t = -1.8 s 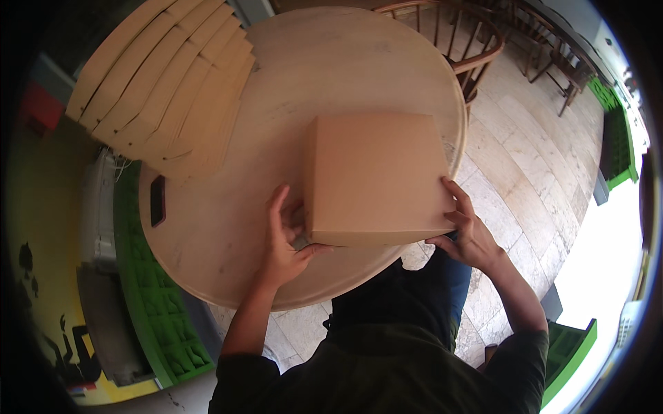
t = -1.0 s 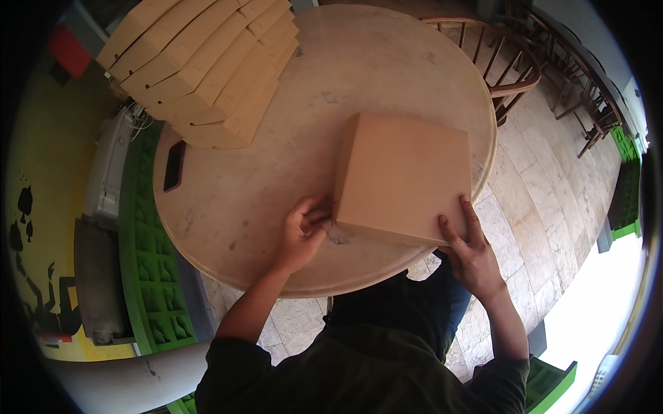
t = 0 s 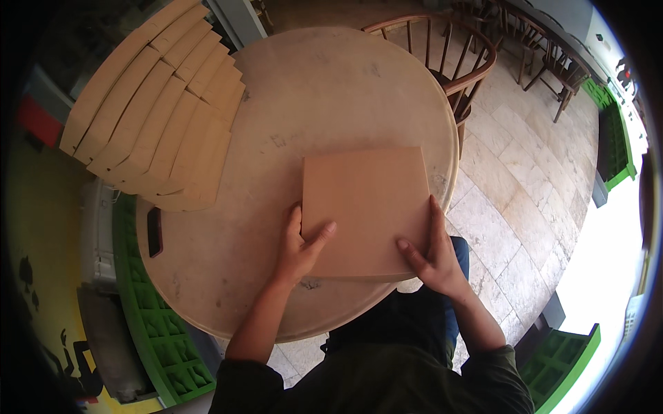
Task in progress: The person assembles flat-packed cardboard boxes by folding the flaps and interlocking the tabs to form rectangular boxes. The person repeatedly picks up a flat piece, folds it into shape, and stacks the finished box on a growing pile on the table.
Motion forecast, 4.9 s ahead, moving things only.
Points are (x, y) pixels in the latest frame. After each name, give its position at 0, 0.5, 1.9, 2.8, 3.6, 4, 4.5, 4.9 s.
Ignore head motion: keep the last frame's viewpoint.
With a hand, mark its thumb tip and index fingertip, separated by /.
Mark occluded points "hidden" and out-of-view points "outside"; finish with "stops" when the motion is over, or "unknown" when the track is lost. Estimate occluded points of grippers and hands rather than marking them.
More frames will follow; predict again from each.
brown cardboard box: (367, 212) (390, 224) (398, 234) (350, 203) (306, 160) hidden (88, 77) (86, 81)
left hand: (333, 224)/(314, 199) (342, 244)/(323, 198) (331, 239)/(323, 196) (294, 213)/(286, 177) (255, 216)/(205, 184) unknown
right hand: (402, 243)/(434, 196) (444, 212)/(458, 172) (459, 214)/(469, 176) (401, 249)/(427, 196) (399, 238)/(409, 201) (399, 241)/(405, 204) (393, 244)/(402, 206) (391, 246)/(402, 207)

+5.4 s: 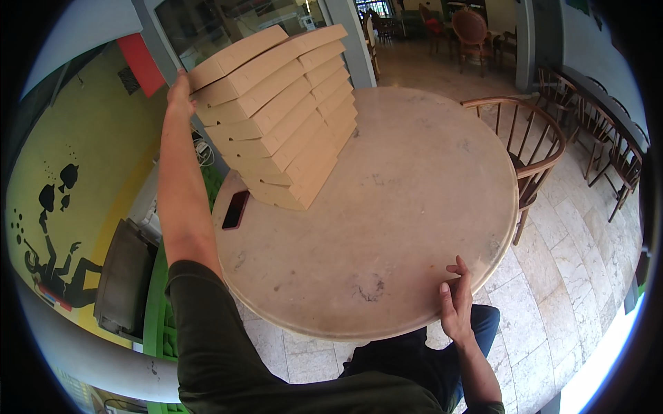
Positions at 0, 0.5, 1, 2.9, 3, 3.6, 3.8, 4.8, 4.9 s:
black smartphone: (235, 210) (235, 210) (235, 210) (237, 212) (237, 212) (237, 208) (235, 212) (369, 234) (413, 243)
left hand: (181, 68)/(184, 85) (256, 123)/(243, 120) (419, 255)/(420, 245) (251, 225)/(219, 221) (251, 224)/(219, 221) (241, 219)/(220, 219) (242, 222)/(219, 222) (350, 261)/(353, 244) (397, 271)/(396, 249)
right hand: (444, 284)/(460, 258) (441, 285)/(459, 258) (425, 297)/(425, 289) (427, 301)/(426, 295) (427, 301)/(426, 294) (425, 297)/(425, 290) (424, 298)/(424, 292) (421, 299)/(426, 285) (429, 292)/(436, 273)

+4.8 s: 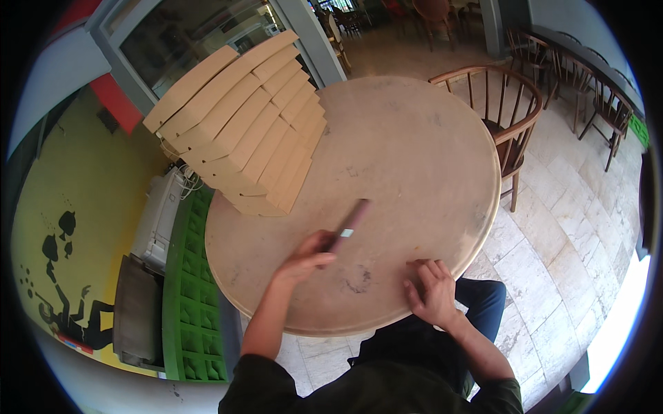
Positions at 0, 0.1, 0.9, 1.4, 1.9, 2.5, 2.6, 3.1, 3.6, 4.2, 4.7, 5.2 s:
black smartphone: (347, 228) (390, 230) (434, 229) (435, 230) (434, 230) (433, 231) (433, 231) (432, 231) (432, 235) (425, 228) (389, 215) (390, 216)
left hand: (334, 257)/(336, 239) (382, 259)/(379, 237) (440, 265)/(423, 222) (440, 264)/(421, 221) unknown
right hand: (411, 283)/(413, 269) (417, 275)/(421, 255) (443, 258)/(444, 233) (443, 257)/(444, 234) (443, 257)/(445, 233) (443, 257)/(445, 233) (443, 256)/(446, 233) (444, 257)/(445, 232) (444, 256)/(446, 233) (439, 254)/(445, 232) (431, 256)/(435, 236) (424, 265)/(427, 247)

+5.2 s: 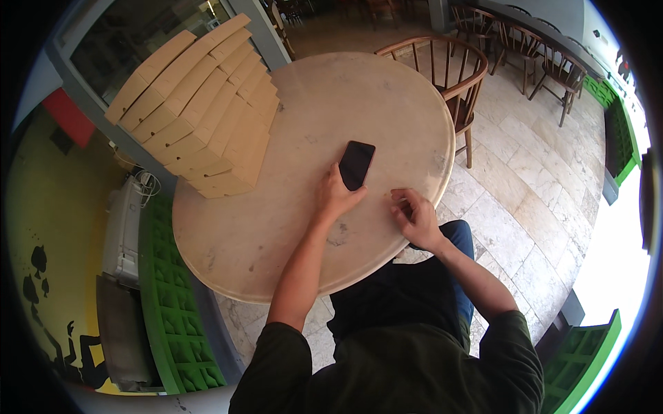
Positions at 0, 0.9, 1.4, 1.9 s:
right hand: (395, 211)/(395, 194) (385, 229)/(384, 213) stops

